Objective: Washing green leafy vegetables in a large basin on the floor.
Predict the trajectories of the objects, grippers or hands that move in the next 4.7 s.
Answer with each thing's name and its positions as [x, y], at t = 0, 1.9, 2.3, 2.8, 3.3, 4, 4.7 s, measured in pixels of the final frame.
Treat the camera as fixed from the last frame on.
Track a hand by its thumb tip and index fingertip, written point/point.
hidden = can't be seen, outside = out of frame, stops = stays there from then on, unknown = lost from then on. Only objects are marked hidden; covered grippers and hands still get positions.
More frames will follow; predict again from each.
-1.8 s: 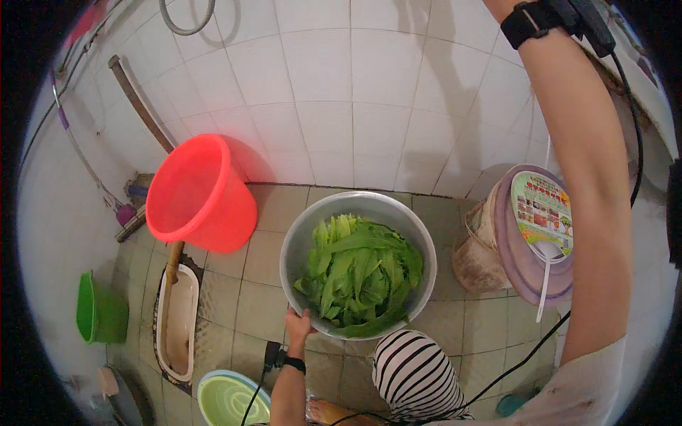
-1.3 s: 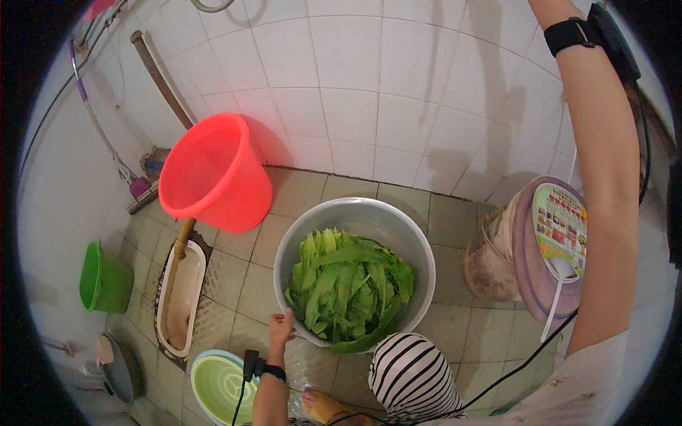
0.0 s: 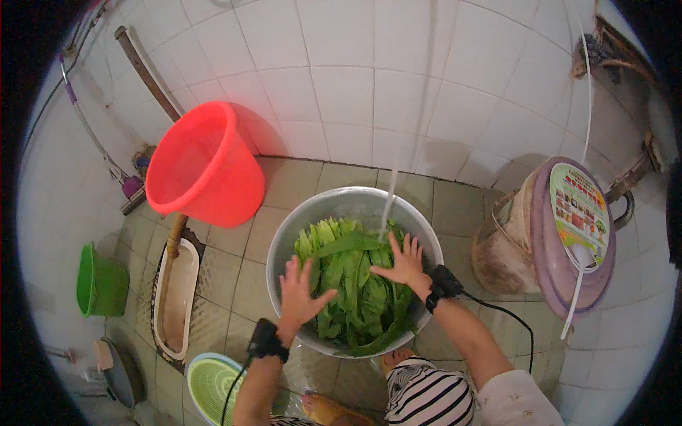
bunch of long green lettuce leaves: hidden [382, 275] [398, 252] [415, 228] [410, 254] [412, 257] [396, 304]
left hand: [331, 294]/[306, 259] [346, 278]/[345, 268] [341, 283]/[333, 271] [385, 288]/[363, 272] [373, 262]/[372, 256] [401, 277]/[399, 265] [367, 299]/[354, 270]
right hand: [376, 270]/[394, 234] [388, 292]/[393, 282] [414, 253]/[415, 242] [430, 215]/[434, 208] [414, 232]/[421, 226] [413, 240]/[419, 234] [394, 269]/[397, 260]

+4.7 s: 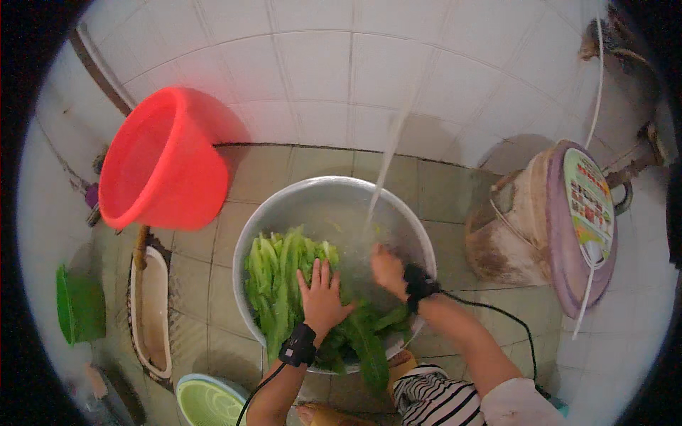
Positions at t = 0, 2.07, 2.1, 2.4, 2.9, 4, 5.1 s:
bunch of long green lettuce leaves: [386, 301] [393, 279] [394, 280] [386, 303] [381, 301] [378, 301] [385, 280]
left hand: [354, 302]/[337, 271] [362, 252]/[359, 250] [363, 250]/[359, 250] [366, 261]/[355, 264] [356, 264]/[346, 262] [351, 269]/[346, 265] [351, 255]/[348, 258]
right hand: [381, 263]/[383, 253] [389, 244]/[389, 244] [389, 242]/[390, 243] [379, 269]/[383, 267] [377, 271]/[378, 264] [377, 272]/[380, 272] [374, 256]/[375, 251]

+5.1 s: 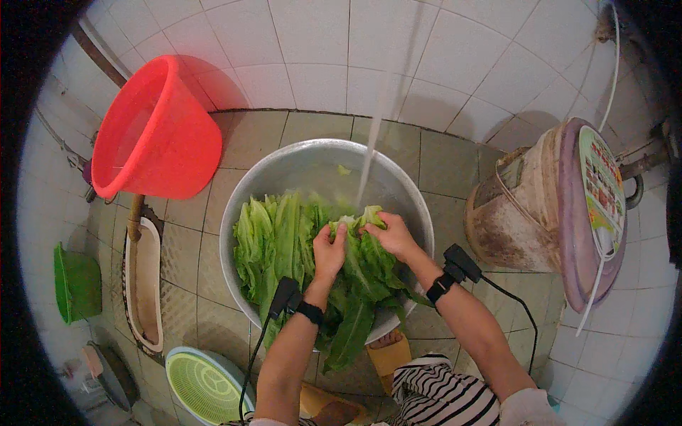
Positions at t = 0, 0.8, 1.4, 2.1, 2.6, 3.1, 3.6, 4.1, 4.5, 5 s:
bunch of long green lettuce leaves: [378, 253] [387, 255] [376, 274] [382, 243] [384, 255] [386, 261] [377, 266] [381, 259] [376, 242] [397, 217]
left hand: [343, 224]/[339, 228] [375, 240]/[362, 220] [339, 246]/[332, 242] [360, 238]/[353, 223] [370, 255]/[367, 242] [361, 261]/[352, 224] [323, 274]/[315, 242] [335, 231]/[322, 223] [351, 217]/[345, 212] [368, 265]/[355, 247]
right hand: [367, 226]/[369, 222] [384, 233]/[391, 222] [379, 251]/[380, 244] [379, 236]/[382, 230] [376, 233]/[387, 230] [375, 224]/[385, 220] [361, 229]/[367, 229] [367, 218]/[370, 221] [363, 208]/[365, 209] [403, 177]/[406, 184]

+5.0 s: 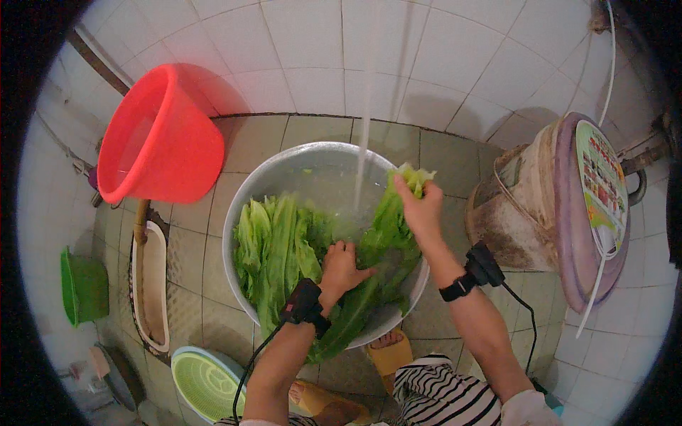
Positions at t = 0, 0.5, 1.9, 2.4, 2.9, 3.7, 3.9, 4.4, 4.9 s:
bunch of long green lettuce leaves: [392, 218] [435, 182] [386, 247] [393, 256] [382, 270] [390, 249] [381, 248] [380, 264] [384, 266]
left hand: [367, 266]/[353, 248] [342, 255]/[337, 246] [354, 230]/[351, 221] [377, 227]/[369, 216] [341, 267]/[320, 235] [348, 236]/[348, 236] [359, 247]/[352, 236] [362, 244]/[348, 223] [363, 233]/[356, 227]
right hand: [397, 179]/[401, 186] [454, 127]/[456, 141] [373, 213]/[372, 212] [374, 214]/[379, 206] [376, 232]/[381, 220] [374, 210]/[380, 207] [358, 214]/[370, 203] [376, 234]/[381, 222] [373, 234]/[376, 228]

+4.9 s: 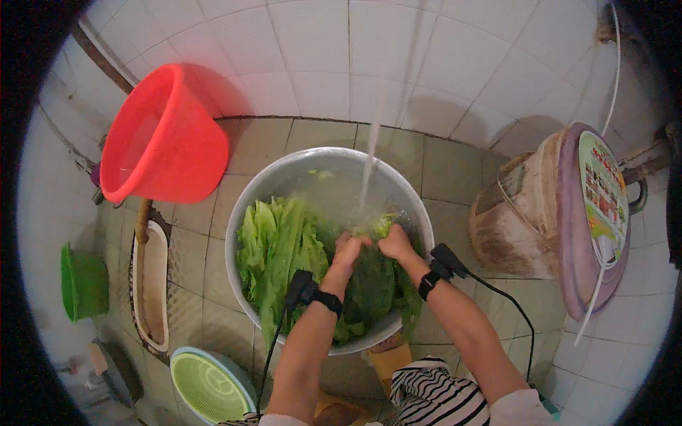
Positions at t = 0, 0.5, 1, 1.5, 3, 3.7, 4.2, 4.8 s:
left hand: [368, 238]/[362, 231] [361, 231]/[359, 225] [366, 241]/[363, 232] [364, 245]/[360, 237] [373, 247]/[372, 241] [366, 247]/[364, 238] [375, 247]/[363, 232] [336, 247]/[326, 234]

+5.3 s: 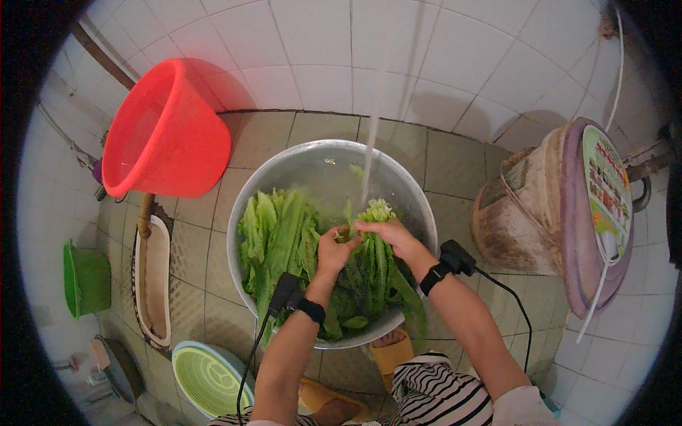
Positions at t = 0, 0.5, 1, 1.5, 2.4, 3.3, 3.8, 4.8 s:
bunch of long green lettuce leaves: [379, 261] [390, 265] [394, 262] [395, 257] [392, 265] [390, 265] [393, 262] [378, 274]
left hand: [359, 239]/[347, 228] [351, 208]/[342, 205] [349, 231]/[347, 227] [381, 232]/[374, 232] [359, 225]/[353, 220] [358, 230]/[349, 225] [369, 239]/[367, 238] [341, 277]/[341, 241]
right hand: [359, 226]/[359, 221] [380, 227]/[385, 221] [386, 228]/[393, 221] [383, 218]/[386, 213] [381, 232]/[386, 224] [378, 230]/[381, 223] [382, 224]/[387, 219] [372, 244]/[373, 240]

